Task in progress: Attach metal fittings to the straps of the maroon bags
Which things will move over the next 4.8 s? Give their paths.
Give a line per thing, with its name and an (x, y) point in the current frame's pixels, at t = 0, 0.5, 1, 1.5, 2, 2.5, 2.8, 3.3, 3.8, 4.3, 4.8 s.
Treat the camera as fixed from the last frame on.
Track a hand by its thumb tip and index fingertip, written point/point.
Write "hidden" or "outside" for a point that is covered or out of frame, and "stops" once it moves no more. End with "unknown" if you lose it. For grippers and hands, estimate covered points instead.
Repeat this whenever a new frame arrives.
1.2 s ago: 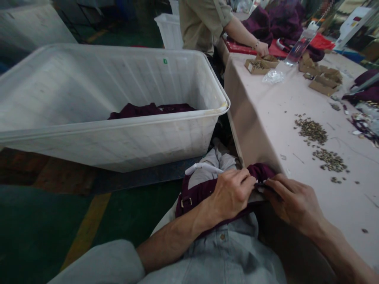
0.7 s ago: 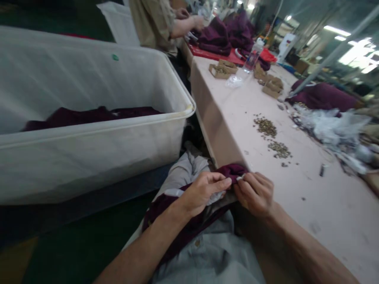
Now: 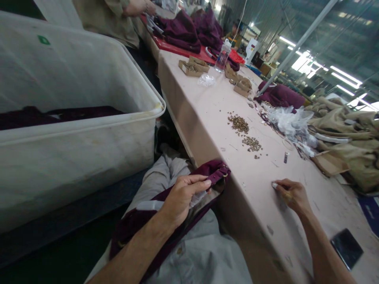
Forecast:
maroon bag with white-wrapped straps: (169, 213) (165, 222) (174, 216) (178, 213) (176, 212) (175, 213) (174, 219) (169, 227) (166, 227) (172, 222) (176, 224)
left hand: (212, 183)/(214, 185) (218, 197)/(218, 187) (225, 200)/(226, 194) (225, 199)/(227, 195) (222, 202)/(224, 195) (223, 205)/(226, 198) (225, 209)/(229, 202) (220, 209)/(223, 204) (217, 204)/(220, 199) (219, 200)/(217, 193) (227, 203)/(224, 197)
right hand: (276, 186)/(275, 185) (277, 191)/(278, 188) (234, 195)/(232, 192) (235, 194)/(232, 192) (234, 200)/(227, 193) (234, 199)/(231, 201) (234, 199)/(233, 197) (232, 203)/(226, 207) (225, 201)/(225, 200) (228, 196)/(225, 190) (232, 197)/(230, 198)

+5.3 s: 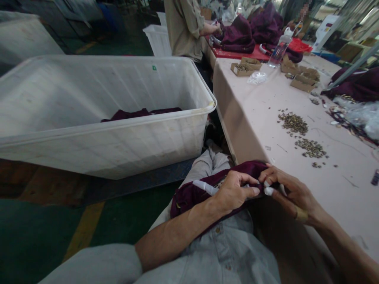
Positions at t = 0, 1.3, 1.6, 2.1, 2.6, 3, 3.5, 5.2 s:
maroon bag with white-wrapped straps: (213, 194) (212, 194) (212, 194) (211, 194) (210, 194) (213, 194) (229, 184) (217, 190)
left hand: (262, 193)/(262, 189) (261, 194)/(260, 189) (261, 194)/(259, 189) (257, 193)/(257, 185) (256, 189)/(256, 183) (257, 188)/(257, 182) (208, 170)/(219, 165) (224, 156)/(225, 152)
right hand: (270, 191)/(268, 189) (270, 196)/(268, 192) (270, 196)/(268, 192) (268, 191)/(266, 184) (269, 188)/(265, 187) (275, 188)/(270, 176) (276, 181)/(274, 166) unknown

